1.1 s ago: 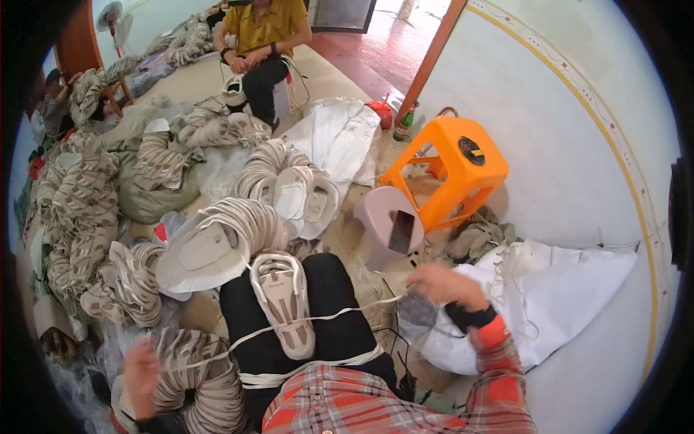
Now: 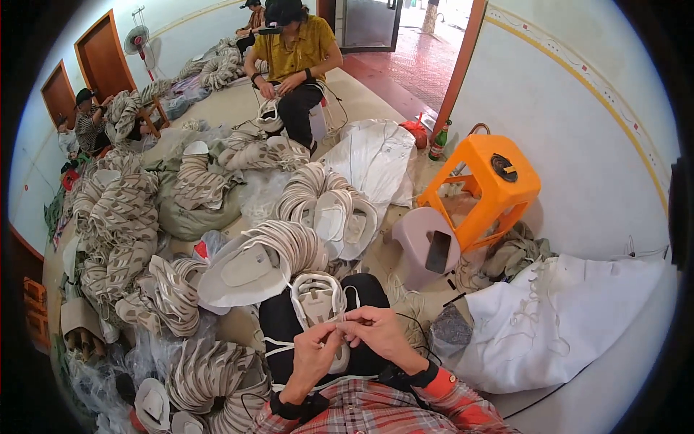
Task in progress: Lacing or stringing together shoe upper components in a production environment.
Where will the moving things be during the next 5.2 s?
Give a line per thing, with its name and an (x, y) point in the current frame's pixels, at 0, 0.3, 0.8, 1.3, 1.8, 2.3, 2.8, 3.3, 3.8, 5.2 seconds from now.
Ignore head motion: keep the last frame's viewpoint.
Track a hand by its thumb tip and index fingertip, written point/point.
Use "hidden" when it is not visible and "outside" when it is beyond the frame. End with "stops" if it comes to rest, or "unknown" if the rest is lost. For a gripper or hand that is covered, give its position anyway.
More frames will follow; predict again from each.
beige shoe upper: (320, 309) (320, 311) (313, 330) (321, 324) (318, 334) (321, 320) (322, 319) (323, 320) (321, 315) (316, 314)
flat cream shoelace: (338, 322) (337, 326) (320, 337) (355, 335) (306, 362) (332, 339) (332, 339) (333, 339) (335, 342) (281, 325)
left hand: (338, 332)/(342, 329) (339, 336)/(343, 329) (316, 351)/(323, 340) (332, 359)/(335, 350) (186, 340)/(200, 348) (321, 332)/(326, 329) (327, 337)/(331, 332) (331, 339)/(336, 338) (323, 343)/(323, 339) unknown
right hand: (344, 324)/(343, 319) (343, 328)/(342, 324) (349, 271)/(342, 272) (575, 194)/(551, 184) (620, 220)/(608, 210) (349, 328)/(352, 328) (344, 342)/(345, 339) (339, 338)/(341, 338) (343, 343)/(341, 338) (299, 332)/(305, 336)

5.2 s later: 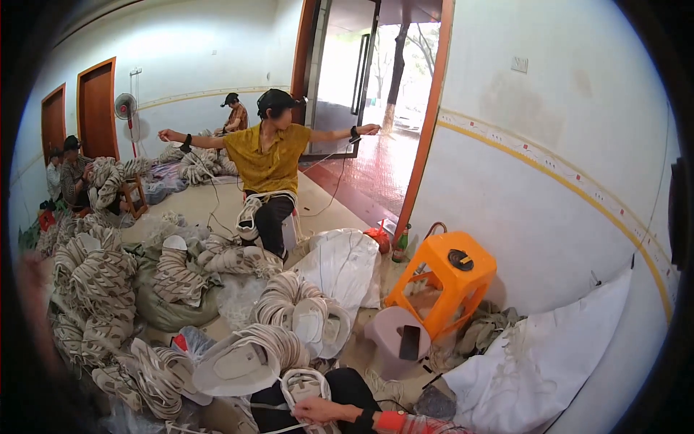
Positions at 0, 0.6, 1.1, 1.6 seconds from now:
flat cream shoelace: (276, 408) (296, 420) (291, 412) (303, 403)
right hand: (294, 414)/(299, 417) (300, 378)/(298, 376) (306, 400)/(313, 406) (318, 389)/(327, 394)

